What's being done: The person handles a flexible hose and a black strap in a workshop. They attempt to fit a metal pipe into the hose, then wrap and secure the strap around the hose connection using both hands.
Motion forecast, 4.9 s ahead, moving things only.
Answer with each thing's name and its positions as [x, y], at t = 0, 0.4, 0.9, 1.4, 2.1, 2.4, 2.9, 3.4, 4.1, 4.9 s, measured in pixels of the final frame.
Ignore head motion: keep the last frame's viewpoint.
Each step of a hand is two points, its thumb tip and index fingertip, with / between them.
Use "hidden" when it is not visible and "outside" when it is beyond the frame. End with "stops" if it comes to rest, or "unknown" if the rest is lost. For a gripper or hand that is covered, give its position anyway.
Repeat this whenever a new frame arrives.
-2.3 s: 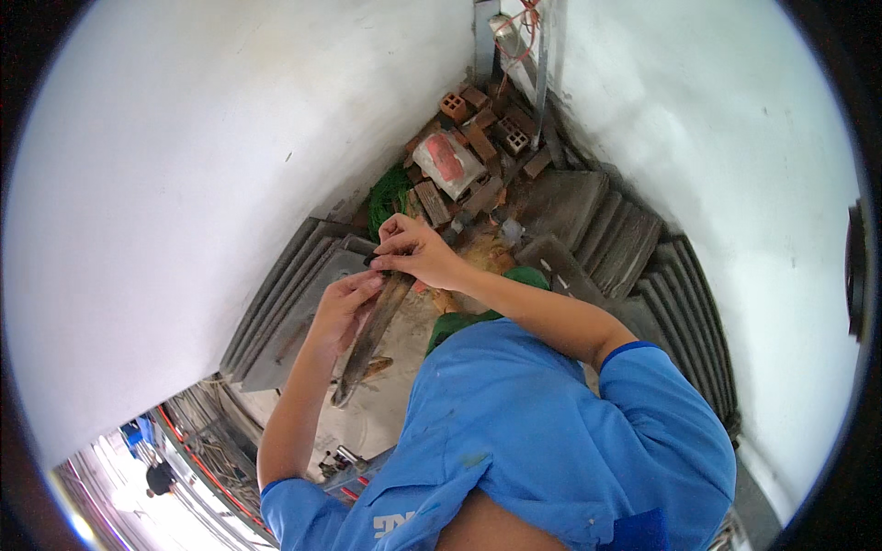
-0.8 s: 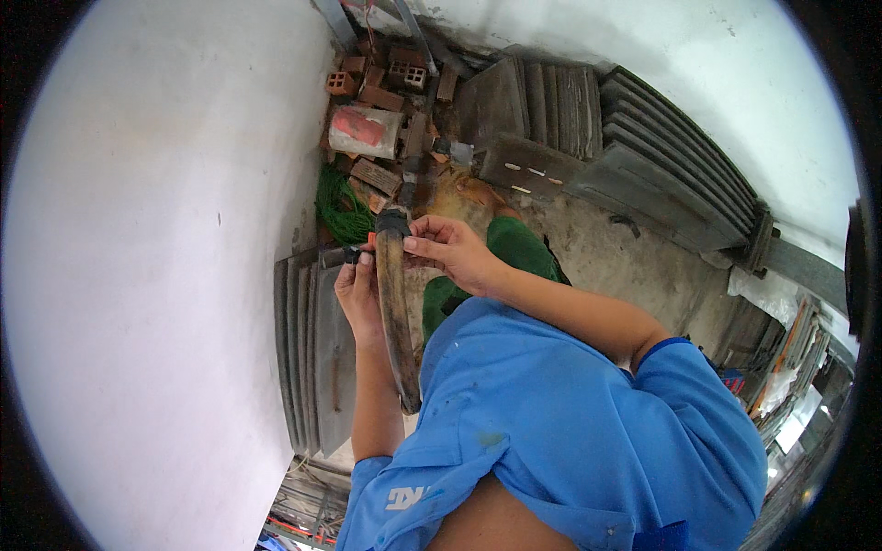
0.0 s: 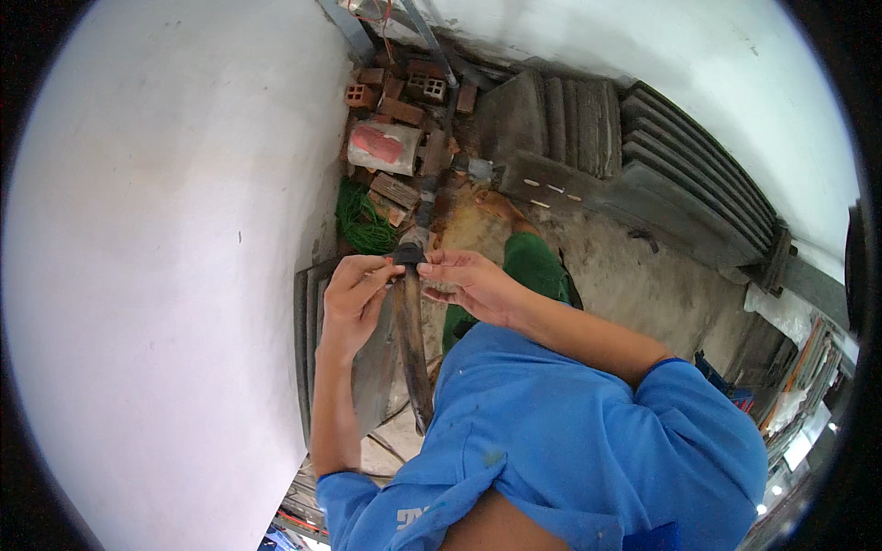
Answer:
black rubber strap: [408, 255] [410, 255] [413, 257] [405, 257] [410, 261] [414, 263] [419, 266] [400, 268] [412, 270] [399, 270]
left hand: [385, 283]/[397, 269] [393, 277]/[404, 264] [399, 273]/[401, 263] [396, 263]/[381, 250] [403, 271]/[387, 276] [409, 267]/[389, 271] [409, 272]/[400, 268] [395, 291]/[383, 277] [400, 273]/[402, 263] [400, 288]/[392, 278]
right hand: [423, 267]/[420, 265] [424, 268]/[419, 264] [428, 268]/[420, 261] [426, 271]/[413, 259] [427, 260]/[420, 251] [432, 266]/[428, 260] [434, 263]/[427, 257] [424, 265]/[417, 255] [435, 265]/[417, 256] [378, 265]/[375, 258]

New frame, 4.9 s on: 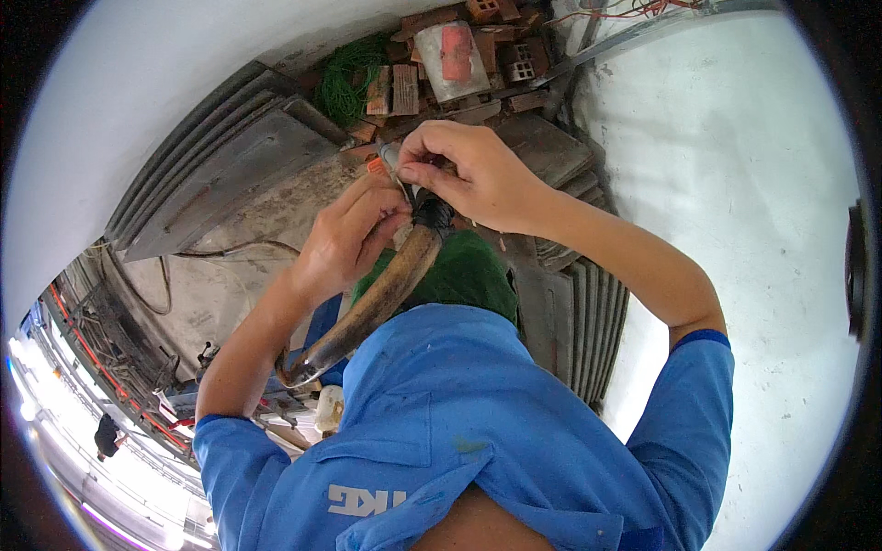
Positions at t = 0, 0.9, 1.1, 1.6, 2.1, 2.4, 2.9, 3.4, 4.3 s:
yellowish-brown flexible hose: [375, 306] [375, 306] [371, 350] [374, 316] [329, 284] [320, 264] [320, 262] [185, 306] hidden
left hand: [398, 219]/[407, 205] [268, 390]/[256, 321] [352, 401]/[312, 358] [344, 372]/[301, 337] [320, 270]/[288, 266] [331, 255]/[324, 233] [302, 250]/[295, 228] [138, 331]/[133, 326] unknown
right hand: [414, 181]/[413, 167] [503, 222]/[481, 192] [466, 242]/[442, 210] [480, 209]/[440, 188] [412, 303]/[386, 287] [317, 354]/[283, 334] [339, 331]/[302, 313] [315, 310]/[286, 301] [171, 321]/[189, 245]

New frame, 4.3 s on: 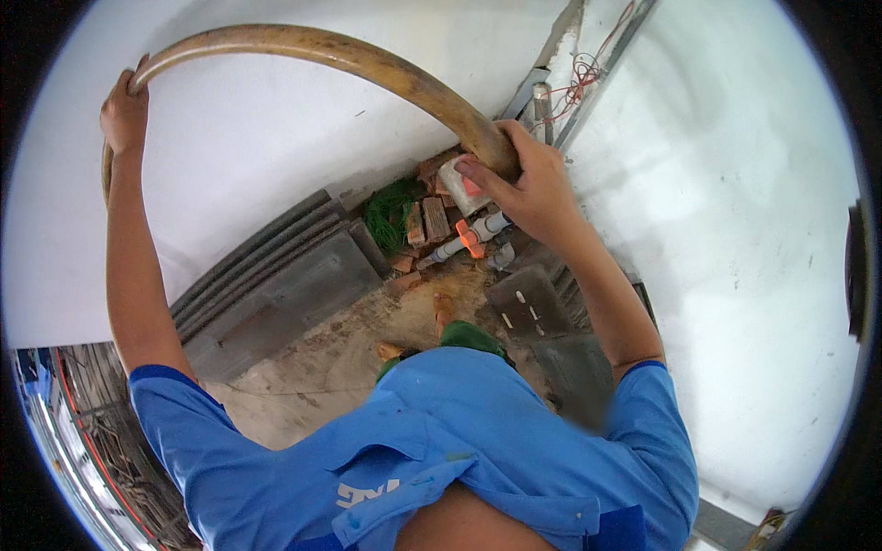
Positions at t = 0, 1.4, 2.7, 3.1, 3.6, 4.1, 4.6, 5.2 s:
yellowish-brown flexible hose: [317, 45] outside [221, 5] [302, 40] [295, 32] [353, 87] [278, 125] [276, 72]
right hand: [459, 167]/[478, 140] outside/[481, 90] [468, 59]/[518, 122] [496, 76]/[535, 147] [457, 34]/[471, 112] [516, 178]/[534, 136] [479, 180]/[516, 159] [469, 137]/[501, 119]

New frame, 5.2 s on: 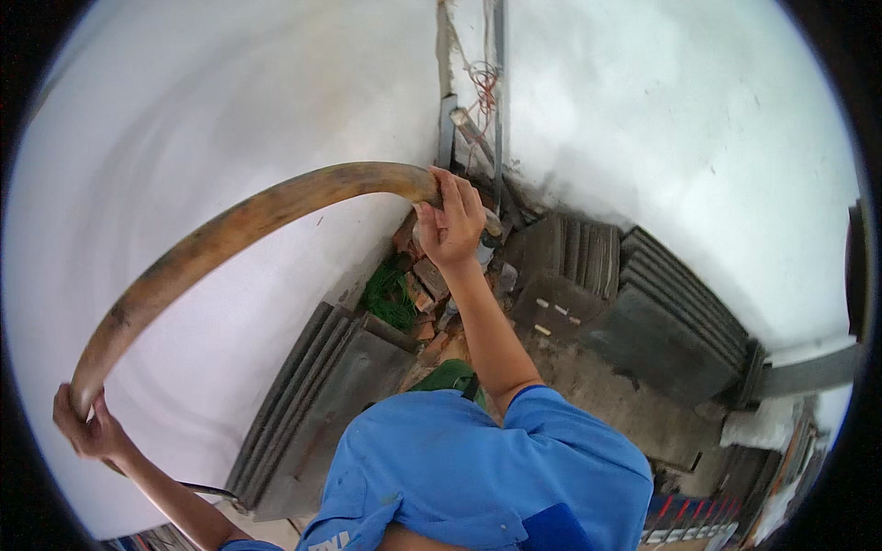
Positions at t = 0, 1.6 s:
yellowish-brown flexible hose: [234, 229] [356, 184]
left hand: [92, 388]/[62, 381] [262, 267]/[248, 269]
right hand: [416, 202]/[433, 172] [495, 229]/[504, 207]

